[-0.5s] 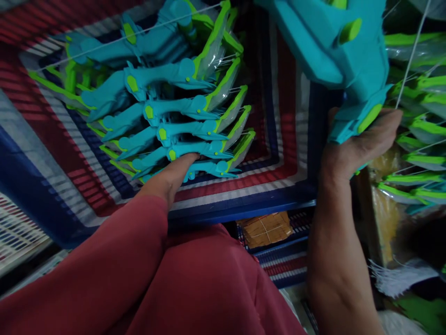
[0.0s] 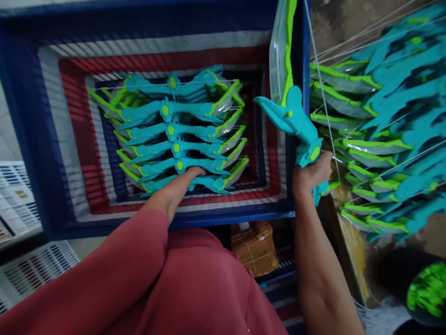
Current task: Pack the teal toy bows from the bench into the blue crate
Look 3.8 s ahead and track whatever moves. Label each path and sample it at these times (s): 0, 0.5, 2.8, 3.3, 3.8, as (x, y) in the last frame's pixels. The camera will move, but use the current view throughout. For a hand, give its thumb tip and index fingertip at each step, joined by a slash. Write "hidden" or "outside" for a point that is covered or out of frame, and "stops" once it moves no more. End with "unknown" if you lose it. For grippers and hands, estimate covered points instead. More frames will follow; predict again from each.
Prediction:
teal toy bow: (310, 152) (285, 148) (181, 168) (181, 168) hidden
right hand: (305, 154)/(314, 153) (291, 154)/(295, 143) unknown

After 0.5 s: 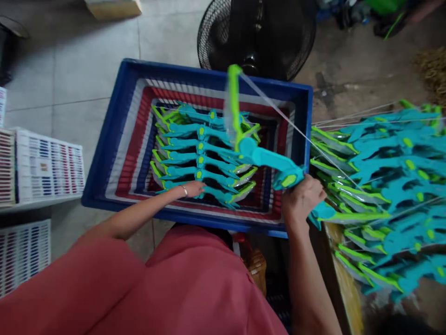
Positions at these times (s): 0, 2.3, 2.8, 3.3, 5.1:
teal toy bow: (289, 179) (199, 178) (199, 178) hidden hidden
teal toy bow: hidden hidden hidden (202, 188) (193, 192)
left hand: (203, 191)/(205, 190) (189, 195)/(190, 189) (194, 198)/(196, 191) (199, 199)/(199, 193) (194, 191)/(198, 171)

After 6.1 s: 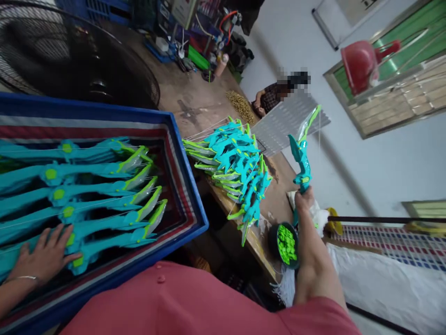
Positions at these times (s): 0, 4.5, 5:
teal toy bow: hidden (294, 192) (305, 184)
right hand: (299, 190)/(303, 185) (288, 204)/(292, 204) (299, 199)/(303, 200)

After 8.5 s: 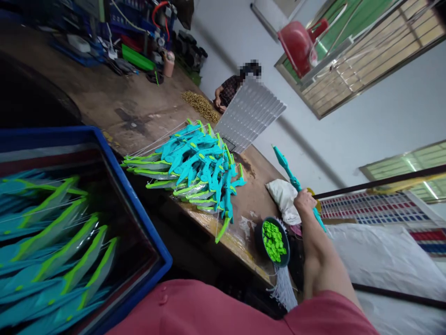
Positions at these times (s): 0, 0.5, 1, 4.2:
teal toy bow: (298, 189) (241, 167) (46, 155) hidden
right hand: (299, 196)/(300, 193) (238, 188)/(237, 190) outside (121, 184)/(130, 176)

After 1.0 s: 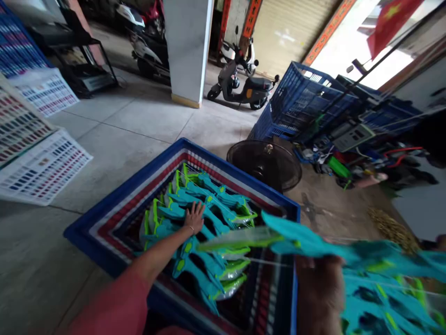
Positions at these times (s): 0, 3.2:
right hand: (310, 232)/(283, 224) (340, 289)/(344, 286)

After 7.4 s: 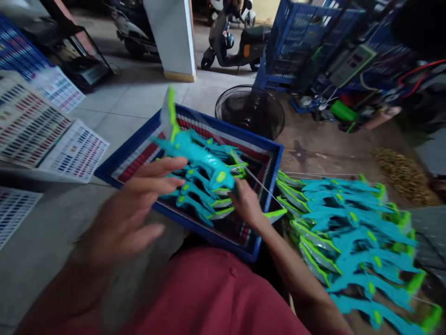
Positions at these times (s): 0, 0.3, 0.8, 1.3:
teal toy bow: (221, 177) (183, 193) (182, 198) (181, 197)
left hand: (171, 215)/(180, 186) (173, 192)/(181, 187) (173, 202)/(177, 195) (171, 201)/(179, 194)
right hand: (228, 193)/(230, 180) (192, 205)/(191, 202) (187, 207)/(189, 204) (192, 189)/(191, 186)

